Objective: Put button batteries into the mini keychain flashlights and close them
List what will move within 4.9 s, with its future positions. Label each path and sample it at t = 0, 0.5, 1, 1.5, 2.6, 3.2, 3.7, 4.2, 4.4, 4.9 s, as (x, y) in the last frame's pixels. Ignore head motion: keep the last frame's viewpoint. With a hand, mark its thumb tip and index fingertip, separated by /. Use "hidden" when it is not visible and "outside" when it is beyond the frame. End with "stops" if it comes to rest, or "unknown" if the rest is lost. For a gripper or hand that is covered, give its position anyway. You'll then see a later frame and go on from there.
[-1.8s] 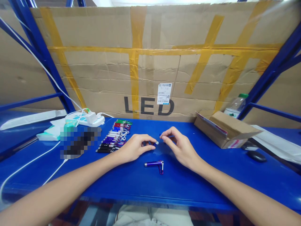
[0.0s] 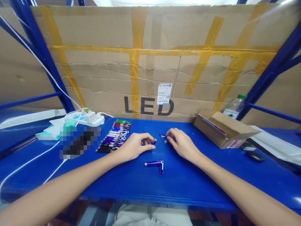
silver button battery: (165, 142) (161, 138) (159, 140) (158, 143) hidden hidden hidden hidden hidden hidden
right hand: (169, 136)/(167, 137) (163, 137)/(163, 140) (161, 139)/(161, 141) (160, 142)/(161, 146) (161, 144)/(161, 148) (158, 144)/(161, 145) (160, 142)/(161, 146) (159, 145)/(162, 150) (162, 138)/(165, 145) (166, 138)/(165, 139)

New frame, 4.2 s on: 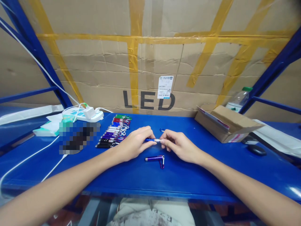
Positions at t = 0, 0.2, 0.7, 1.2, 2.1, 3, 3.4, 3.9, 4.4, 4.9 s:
blue end cap with keychain clip: (162, 131) (162, 131) (164, 131) (166, 130) (161, 137) stops
right hand: (160, 140)/(162, 145) (163, 133)/(166, 140) (167, 133)/(166, 134) (168, 130)/(165, 131) (164, 137)/(157, 138) stops

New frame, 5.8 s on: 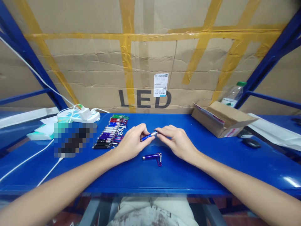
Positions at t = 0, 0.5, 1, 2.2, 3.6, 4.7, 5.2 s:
purple mini flashlight: (152, 157) (152, 157) (152, 157) (154, 141) stops
left hand: (153, 136)/(146, 138) (151, 131)/(148, 132) (152, 134)/(150, 135) (149, 142)/(149, 137) stops
right hand: (157, 134)/(152, 133) (159, 132)/(153, 130) (161, 129)/(159, 132) (155, 145)/(162, 143) (161, 137)/(162, 137) (158, 141)/(157, 139) (155, 143)/(154, 141)

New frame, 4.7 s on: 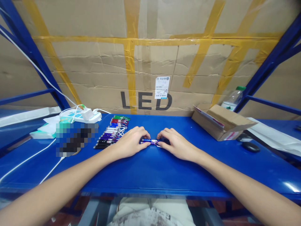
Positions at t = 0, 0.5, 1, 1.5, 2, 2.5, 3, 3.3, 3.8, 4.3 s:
left hand: (150, 143)/(150, 139) (151, 141)/(149, 140) (152, 149)/(149, 144) (150, 147)/(151, 143) (151, 146)/(150, 143) stops

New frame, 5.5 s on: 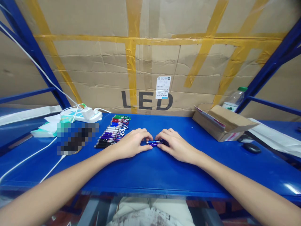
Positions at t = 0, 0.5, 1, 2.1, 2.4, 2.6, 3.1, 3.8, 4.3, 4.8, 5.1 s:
blue mini flashlight: (153, 142) (169, 127) (179, 119) (179, 117) stops
purple mini flashlight: (154, 144) (170, 129) (180, 121) (180, 119) stops
bunch of black keychain flashlights: (103, 145) (103, 145) (103, 145) (103, 145) (103, 145) (103, 145) (103, 145) (111, 149) (157, 136) (157, 132) (158, 133)
left hand: (152, 147)/(152, 142) (150, 140)/(149, 137) (150, 140)/(149, 137) (150, 141)/(148, 139) (149, 143)/(148, 141) (148, 146)/(147, 142) (101, 148)/(103, 141) (106, 152)/(107, 146) (154, 139)/(154, 134) (155, 136)/(156, 129) (155, 136)/(156, 131)
right hand: (158, 144)/(156, 142) (174, 129)/(172, 127) (183, 121)/(181, 118) (182, 122)/(181, 122) (178, 122)/(178, 122) (176, 123)/(176, 122) (175, 124)/(174, 123) (175, 124)/(175, 122) (177, 122)/(175, 122) (164, 136)/(161, 129) (166, 133)/(163, 129)

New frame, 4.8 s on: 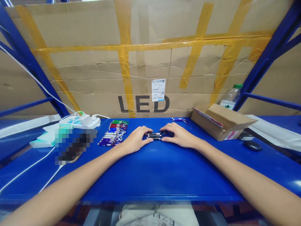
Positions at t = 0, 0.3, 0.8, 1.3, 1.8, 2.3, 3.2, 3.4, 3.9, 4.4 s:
right hand: (162, 139)/(159, 132) (164, 135)/(161, 132) (161, 138)/(157, 137) (159, 140)/(158, 140) (160, 133)/(160, 134) (159, 136)/(157, 134) (159, 136)/(158, 136) (160, 136)/(158, 136) (160, 138)/(158, 137) (160, 139)/(160, 136)

